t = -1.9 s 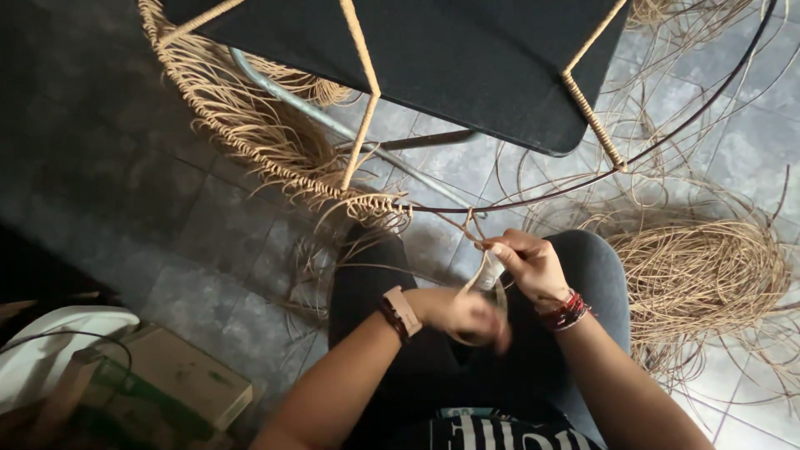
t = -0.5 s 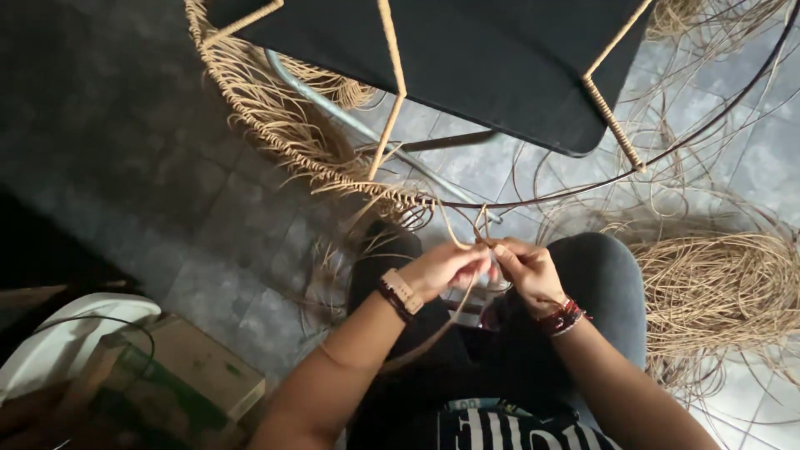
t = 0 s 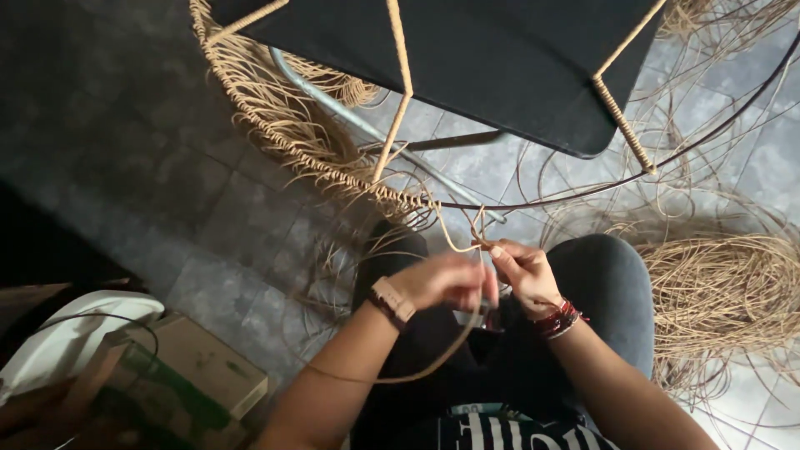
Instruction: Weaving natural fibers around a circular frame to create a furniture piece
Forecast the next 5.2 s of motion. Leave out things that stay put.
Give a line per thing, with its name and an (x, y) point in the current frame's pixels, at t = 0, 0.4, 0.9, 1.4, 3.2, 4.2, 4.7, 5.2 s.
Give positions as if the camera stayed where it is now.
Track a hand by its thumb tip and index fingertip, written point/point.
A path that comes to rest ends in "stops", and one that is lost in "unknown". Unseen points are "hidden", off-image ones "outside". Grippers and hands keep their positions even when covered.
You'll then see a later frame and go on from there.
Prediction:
circular metal frame with woven fiber: (409, 94) (409, 94) (409, 94) (409, 94) (409, 94) (420, 96) (579, 79) (579, 79)
tan fiber strand: (479, 281) (465, 259) (454, 246) (453, 241) (436, 255) (412, 248) (485, 279) (485, 279)
left hand: (487, 277)/(492, 299) (467, 269)/(457, 292) (451, 244)/(460, 221) (461, 237)/(472, 229) (413, 272)/(436, 261) (393, 243)/(399, 263) (457, 271)/(475, 309) (735, 309)/(728, 317)
right hand: (490, 249)/(480, 253) (483, 247)/(470, 250) (473, 246)/(461, 257) (470, 251)/(459, 261) (439, 318)/(437, 319) (453, 217)/(480, 222) (533, 260)/(536, 236) (693, 337)/(690, 325)

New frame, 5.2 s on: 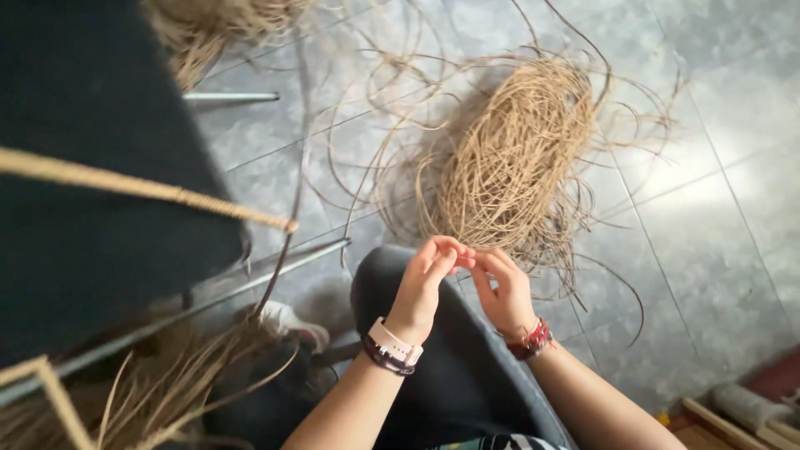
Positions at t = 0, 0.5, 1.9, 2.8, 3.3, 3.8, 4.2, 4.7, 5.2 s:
tan fiber strand: hidden hidden (538, 260) (552, 263) (556, 292) (583, 288) (556, 321) (547, 299) (543, 277)
left hand: (453, 248)/(461, 251) (456, 209)/(461, 203) (542, 286)/(559, 309) (538, 290)/(553, 306) (518, 250)/(539, 259) (566, 309)/(568, 333) (542, 247)/(571, 255) (523, 258)/(546, 255) (537, 292)/(555, 308)
right hand: (474, 265)/(465, 258) (466, 227)/(469, 221) (550, 208)/(526, 213) (573, 211)/(555, 217) (586, 313)/(579, 323) (605, 236)/(576, 226) (561, 349)/(566, 368) (556, 278)/(556, 305) (581, 217)/(560, 219)

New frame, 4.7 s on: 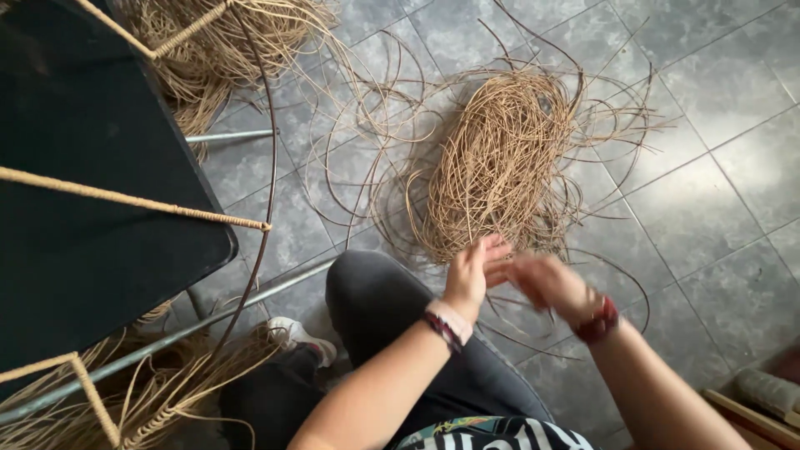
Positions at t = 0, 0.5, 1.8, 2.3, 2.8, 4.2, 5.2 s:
tan fiber strand: (506, 278) (500, 258) (498, 246) (487, 268) (487, 290) (301, 394) (276, 368)
left hand: (477, 241)/(500, 238) (495, 271)/(515, 285) (491, 221)/(513, 217) (428, 214)/(457, 234) (463, 306)/(446, 288) (289, 415)/(279, 415) (200, 437)/(201, 445)
right hand: (515, 259)/(518, 283) (527, 200)/(509, 205) (499, 255)/(490, 286) (527, 290)/(506, 306) (504, 282)/(509, 296) (312, 381)/(321, 375) (361, 307)/(372, 313)

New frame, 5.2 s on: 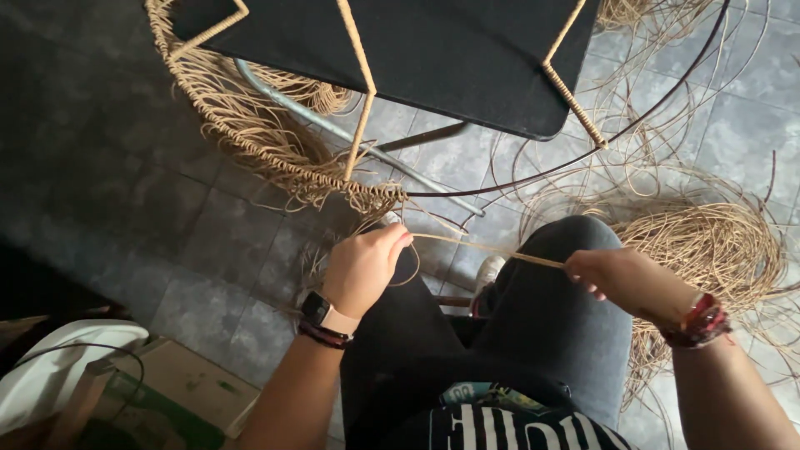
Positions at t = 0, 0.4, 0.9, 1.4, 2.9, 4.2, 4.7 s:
circular metal frame with woven fiber: (372, 91) (372, 91) (372, 91) (372, 91) (372, 91) (364, 103) (364, 111)
tan fiber strand: (488, 249) (498, 229) (476, 190) (498, 228) (509, 184) (507, 179) (501, 185)
left hand: (410, 240)/(400, 245) (413, 255)/(406, 216) (463, 221)/(459, 175) (491, 269)/(488, 270) (493, 199)/(504, 168) (497, 193)/(502, 171) (499, 124)/(506, 113)
right hand: (581, 272)/(577, 283) (566, 226)/(557, 220) (485, 185)/(488, 185) (506, 243)/(486, 233) (520, 187)/(523, 183) (516, 184)/(517, 185) (510, 188)/(511, 192)

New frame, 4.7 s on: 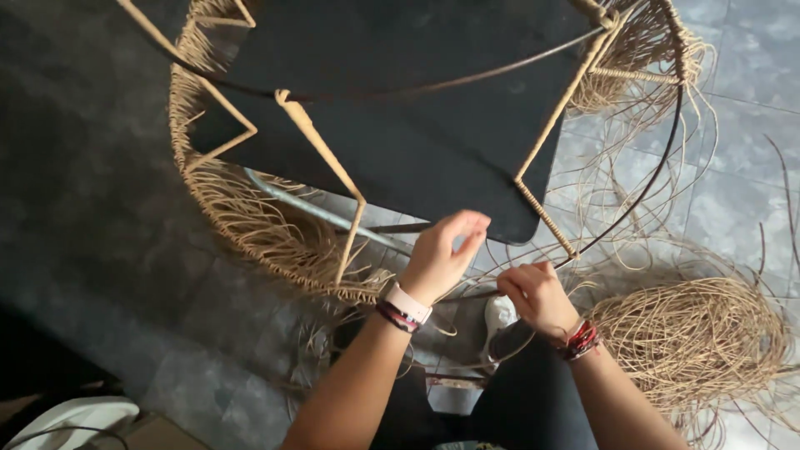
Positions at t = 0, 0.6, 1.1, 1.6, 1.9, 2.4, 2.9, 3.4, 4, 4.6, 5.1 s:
tan fiber strand: (490, 281) (475, 289) (476, 288) (468, 289) (469, 289) (469, 295) (466, 297) (467, 304) (472, 307) (481, 332) (483, 322)
left hand: (482, 236)/(488, 226) (376, 257)/(354, 244) (362, 254)/(347, 243) (366, 256)/(345, 244) (366, 259)/(342, 244) (360, 263)/(343, 249) (364, 264)/(340, 248) (446, 302)/(446, 292) (464, 297)/(462, 293) (474, 347)/(471, 343) (477, 342)/(484, 310)
right hand: (498, 285)/(500, 288) (497, 289)/(498, 288) (497, 291)/(497, 288) (490, 293)/(491, 291) (486, 293)/(488, 294) (489, 301)/(491, 302) (486, 304)/(487, 303) (487, 309)/(484, 307) (487, 316)/(485, 311) (489, 335)/(487, 354) (501, 319)/(497, 348)

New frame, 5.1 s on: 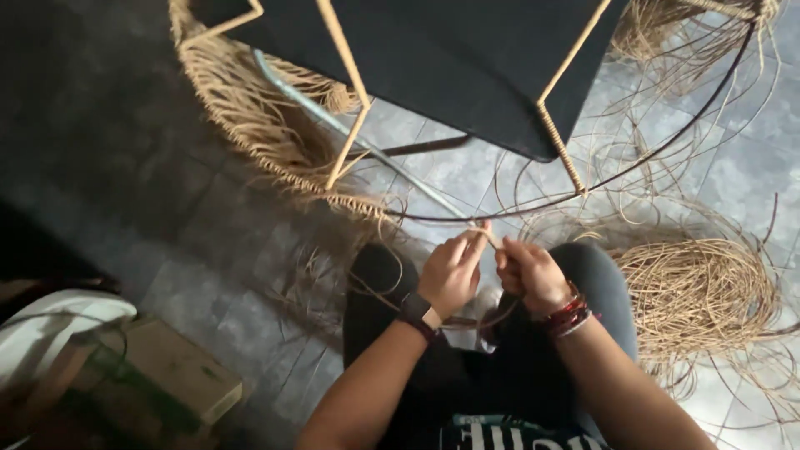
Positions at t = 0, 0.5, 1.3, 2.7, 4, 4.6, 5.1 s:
tan fiber strand: (489, 239) (494, 240) (490, 251) (477, 259) (481, 253) (472, 266) (483, 252)
left hand: (480, 259)/(492, 224) (483, 267)/(491, 226) (485, 254)/(476, 257) (513, 278)/(507, 306) (487, 296)/(486, 306) (504, 302)/(485, 316) (503, 246)/(497, 241)
right hand: (507, 238)/(499, 265) (510, 235)/(505, 265) (496, 253)/(495, 266) (502, 246)/(494, 249) (495, 251)/(486, 252) (494, 247)/(483, 246) (507, 245)/(491, 245)

